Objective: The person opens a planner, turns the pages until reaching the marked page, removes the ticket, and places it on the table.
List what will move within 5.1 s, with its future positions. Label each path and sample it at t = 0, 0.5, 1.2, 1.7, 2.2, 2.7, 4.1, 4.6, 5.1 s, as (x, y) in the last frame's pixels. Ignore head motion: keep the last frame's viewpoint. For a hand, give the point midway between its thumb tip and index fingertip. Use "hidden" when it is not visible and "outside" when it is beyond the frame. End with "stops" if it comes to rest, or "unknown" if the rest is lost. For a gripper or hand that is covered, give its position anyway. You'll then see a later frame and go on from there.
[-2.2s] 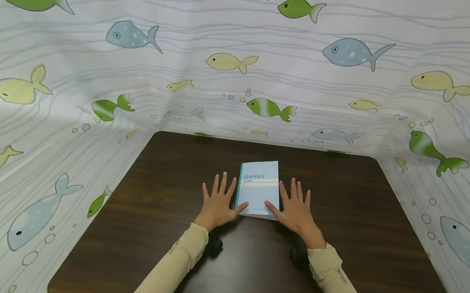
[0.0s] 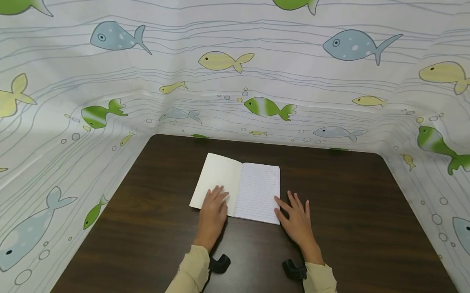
left hand: (222, 198) (244, 211) (241, 209) (237, 209) (224, 194) (229, 200) (240, 208) (237, 206) (214, 192)

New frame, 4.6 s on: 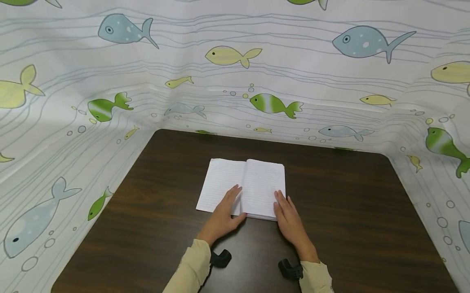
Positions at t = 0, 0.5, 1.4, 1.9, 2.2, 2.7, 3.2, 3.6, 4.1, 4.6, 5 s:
left hand: (240, 202) (218, 187) (246, 207) (247, 209) (247, 209) (244, 205) (242, 204) (241, 200) (234, 193) (238, 198) (245, 210)
right hand: (273, 199) (278, 197) (275, 199) (275, 199) (276, 200) (271, 201) (270, 200) (284, 193) stops

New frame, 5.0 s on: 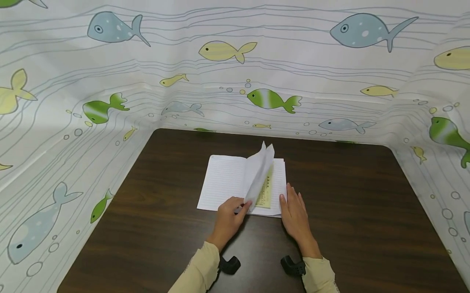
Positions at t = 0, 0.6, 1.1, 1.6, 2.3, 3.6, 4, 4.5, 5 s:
yellow paper ticket: (265, 187) hidden hidden hidden hidden (264, 186) (268, 191) (272, 192) (307, 185)
left hand: (246, 208) (223, 191) (253, 207) (251, 207) (246, 202) (252, 206) (256, 211) (257, 211) (250, 205)

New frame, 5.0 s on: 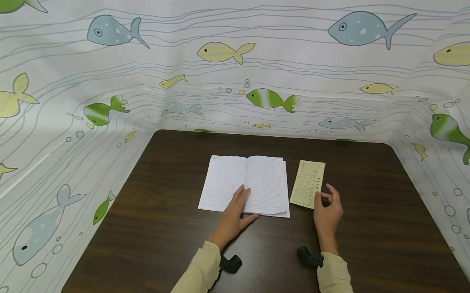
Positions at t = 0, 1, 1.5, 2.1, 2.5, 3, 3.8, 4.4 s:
light blue Gambit notebook: (245, 185) (245, 185) (245, 185) (245, 185) (245, 185) (263, 186) stops
left hand: (251, 204) (250, 203) (249, 203) (229, 201) (203, 186) (258, 210) stops
right hand: (322, 189) (277, 197) (278, 194) (278, 194) (275, 199) (281, 191) (266, 203) (265, 204)

